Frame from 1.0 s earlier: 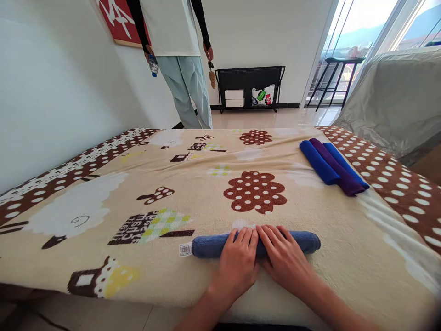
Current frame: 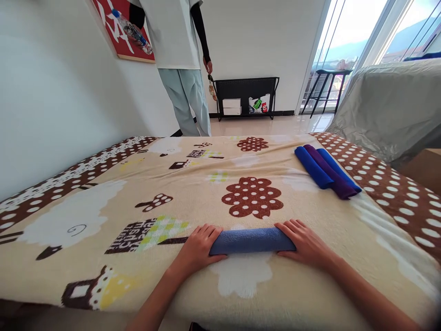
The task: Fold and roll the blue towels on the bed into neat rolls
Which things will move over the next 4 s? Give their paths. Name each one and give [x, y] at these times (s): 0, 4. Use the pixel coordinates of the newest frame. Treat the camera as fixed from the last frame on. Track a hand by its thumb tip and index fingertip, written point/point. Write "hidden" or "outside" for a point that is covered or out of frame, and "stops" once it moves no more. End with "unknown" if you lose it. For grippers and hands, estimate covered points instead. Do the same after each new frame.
grey-blue rolled towel: [251, 241] [337, 161]
left hand: [226, 255]/[223, 232] [285, 263]/[291, 259]
right hand: [279, 253]/[275, 227] [357, 189]/[365, 178]

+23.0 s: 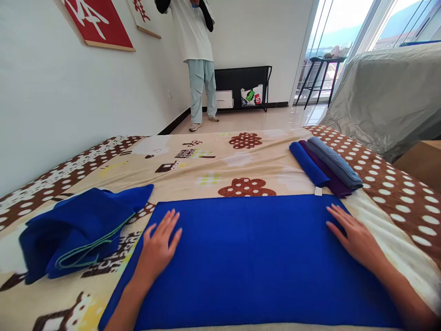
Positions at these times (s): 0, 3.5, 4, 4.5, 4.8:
royal blue towel with white tag: [248, 256] [247, 251] [250, 252] [250, 190] [247, 148]
left hand: [179, 232]/[180, 215] [249, 193]/[245, 187] [222, 154]/[219, 158] [151, 117]/[141, 125] [149, 107]/[138, 112]

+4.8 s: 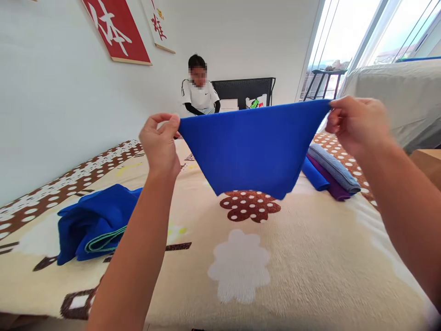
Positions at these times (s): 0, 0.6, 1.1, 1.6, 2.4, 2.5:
royal blue towel with white tag: [254, 152] [256, 230] [256, 234] [256, 242] [257, 247] [257, 248]
left hand: [180, 118]/[172, 121] [204, 275]/[202, 269] [199, 281]/[193, 279] [178, 277]/[177, 277] [223, 188]/[220, 187] [223, 188]/[220, 186]
right hand: [330, 106]/[340, 113] [315, 275]/[319, 287] [317, 282]/[328, 300] [323, 273]/[325, 284] [278, 187]/[283, 188] [278, 186]/[283, 188]

